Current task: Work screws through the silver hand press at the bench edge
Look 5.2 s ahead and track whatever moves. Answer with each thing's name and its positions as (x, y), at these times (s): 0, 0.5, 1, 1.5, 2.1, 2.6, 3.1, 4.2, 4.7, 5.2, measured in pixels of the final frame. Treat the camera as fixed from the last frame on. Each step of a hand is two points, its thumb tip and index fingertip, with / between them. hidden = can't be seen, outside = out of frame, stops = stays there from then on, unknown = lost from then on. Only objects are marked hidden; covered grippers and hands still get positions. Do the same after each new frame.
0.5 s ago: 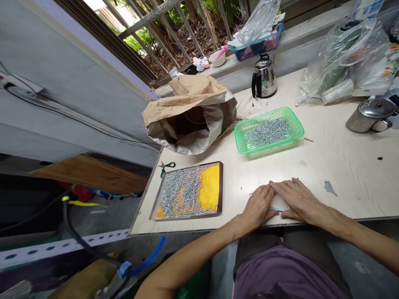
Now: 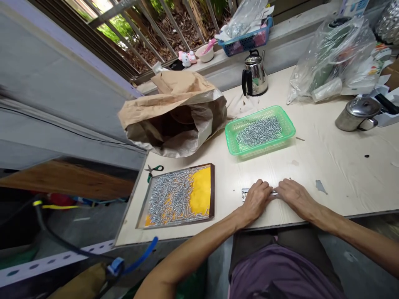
silver hand press: (269, 195) (256, 199) (256, 196) (247, 205) (254, 200) (256, 200) (256, 207) (268, 204) (267, 191) (253, 201)
small silver screw: hidden hidden hidden hidden (242, 207) (247, 210) (247, 218) hidden hidden hidden
left hand: (276, 195)/(272, 195) (283, 218)/(284, 203) (275, 241)/(278, 233) (204, 209)/(206, 212) (237, 205)/(238, 207) (249, 207)/(245, 212) (251, 218)/(246, 220) (271, 212)/(270, 190) (271, 196)/(270, 188) (288, 224)/(285, 204)
right hand: (279, 192)/(279, 198) (276, 178)/(276, 177) (245, 199)/(247, 205) (250, 154)/(243, 150) (274, 201)/(274, 208) (275, 202)/(275, 209) (275, 212)/(262, 181) (280, 210)/(271, 191) (275, 193)/(270, 185) (270, 172)/(266, 172)

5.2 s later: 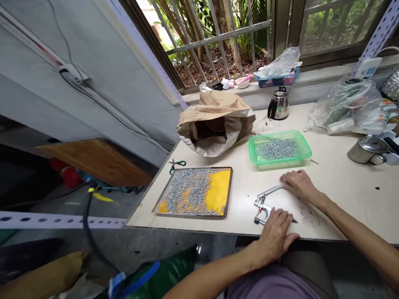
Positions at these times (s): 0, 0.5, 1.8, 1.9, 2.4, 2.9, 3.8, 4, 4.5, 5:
silver hand press: (267, 207) (266, 205) (270, 209) (270, 209) (268, 212) (268, 214) (280, 202) (268, 203) (265, 202) (262, 203)
small silver screw: hidden hidden (258, 216) (258, 216) (258, 220) (258, 223) hidden hidden hidden (262, 192)
left hand: (298, 236)/(297, 217) (220, 207)/(221, 212) (260, 213)/(255, 219) (260, 214)/(254, 220) (261, 219)/(255, 224) (260, 221)/(253, 228) (281, 208)/(283, 200) (285, 217)/(288, 209) (292, 244)/(294, 233) (217, 203)/(216, 207)
right hand: (284, 184)/(280, 184) (255, 208)/(256, 215) (285, 213)/(284, 221) (285, 212)/(284, 221) (283, 221)/(276, 195) (285, 220)/(278, 197) (288, 206)/(285, 200) (289, 200)/(283, 188) (262, 204)/(262, 207) (257, 188)/(253, 190)

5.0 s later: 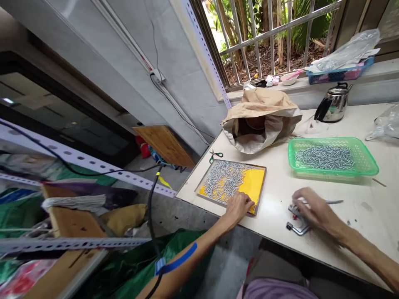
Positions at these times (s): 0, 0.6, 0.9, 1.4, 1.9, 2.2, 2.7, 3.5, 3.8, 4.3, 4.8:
silver hand press: (304, 216) (305, 218) (306, 222) (307, 224) (305, 229) (306, 229) (317, 233) (307, 225) (307, 224) (304, 220) (309, 227)
small silver screw: hidden (256, 201) (291, 223) (294, 229) (292, 233) (292, 234) hidden hidden hidden hidden hidden
left hand: (250, 200)/(248, 203) (255, 200)/(256, 202) (289, 219)/(287, 222) (295, 228)/(289, 230) (296, 233)/(289, 235) (295, 233)/(289, 236) (322, 245)/(326, 219) (337, 261)/(341, 244) (349, 280)/(347, 249) (247, 194)/(250, 194) (241, 182)/(241, 186)
right hand: (299, 198)/(294, 199) (317, 226)/(315, 230) (326, 233)/(321, 238) (329, 239)/(320, 240) (324, 246)/(314, 206) (323, 240)/(314, 208) (326, 243)/(318, 210) (338, 215)/(332, 212) (320, 208)/(316, 211) (289, 216)/(290, 225) (335, 187)/(328, 180)

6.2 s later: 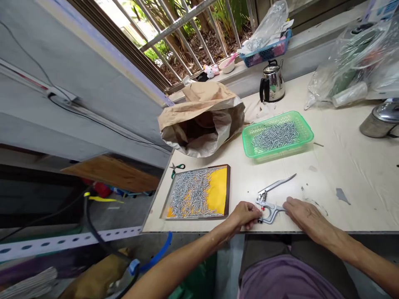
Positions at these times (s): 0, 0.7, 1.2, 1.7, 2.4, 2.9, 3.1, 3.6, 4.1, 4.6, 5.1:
silver hand press: (271, 206) (269, 212) (281, 210) (281, 199) (267, 201) (260, 200) (262, 200) (266, 200) (260, 206) (262, 204) (269, 204)
small silver screw: (261, 215) (261, 223) hidden hidden hidden hidden hidden hidden (258, 191) hidden hidden
small silver screw: hidden hidden hidden hidden hidden hidden hidden hidden hidden (238, 198) (259, 211)
left hand: (266, 213)/(259, 216) (268, 224)/(260, 225) (282, 219)/(281, 198) (284, 202)/(284, 197) (302, 231)/(302, 213) (206, 186)/(209, 188) (207, 186)/(210, 188) (206, 187)/(210, 188) (208, 188)/(210, 189) (233, 196)/(235, 197) (263, 208)/(257, 214)
right hand: (292, 215)/(285, 213) (289, 217)/(276, 186) (290, 216)/(282, 196) (291, 199)/(292, 204) (275, 183)/(273, 185) (252, 202)/(254, 207) (254, 203)/(255, 209) (256, 199)/(256, 207) (249, 185)/(248, 188) (276, 201)/(276, 202) (283, 207)/(286, 213)

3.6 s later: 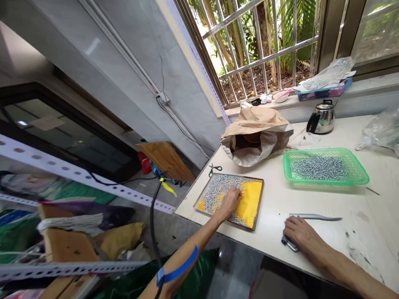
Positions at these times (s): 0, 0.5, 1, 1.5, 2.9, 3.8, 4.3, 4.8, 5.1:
silver hand press: (298, 230) (298, 233) (299, 232) (304, 235) (304, 244) (302, 245) (314, 245) (318, 238) (305, 235)
small silver screw: hidden hidden (269, 216) (289, 239) (292, 254) (291, 254) hidden hidden hidden
left hand: (237, 195)/(240, 196) (239, 196)/(241, 198) (265, 212)/(265, 214) (294, 237)/(286, 241) (300, 257)/(286, 258) (300, 255)/(286, 257) (315, 257)/(314, 229) (320, 243)/(318, 236) (330, 259)/(334, 244)
right hand: (286, 224)/(284, 234) (289, 207)/(285, 209) (313, 235)/(312, 236) (319, 246)/(322, 255) (322, 251)/(323, 258) (323, 259)/(312, 219) (326, 260)/(320, 232) (332, 238)/(329, 244) (328, 235)/(326, 223)

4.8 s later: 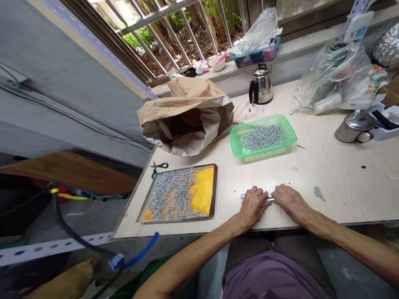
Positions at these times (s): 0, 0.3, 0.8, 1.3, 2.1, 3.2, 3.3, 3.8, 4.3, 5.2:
silver hand press: (267, 199) (257, 200) (255, 200) (261, 201) (263, 201) (261, 202) (261, 202) (260, 206) (259, 207) (269, 200)
left hand: (269, 202)/(268, 197) (276, 212)/(278, 199) (283, 222)/(283, 206) (243, 199)/(249, 196) (192, 181)/(197, 183) (257, 208)/(250, 213) (258, 210)/(250, 215) (259, 215)/(250, 220) (258, 216)/(249, 221) (270, 200)/(272, 196)
right hand: (277, 195)/(275, 200) (274, 193)/(273, 184) (249, 205)/(250, 208) (241, 165)/(239, 163) (276, 207)/(273, 206) (284, 207)/(273, 208) (282, 208)/(270, 206) (279, 211)/(269, 182) (276, 208)/(268, 183) (277, 196)/(277, 196)

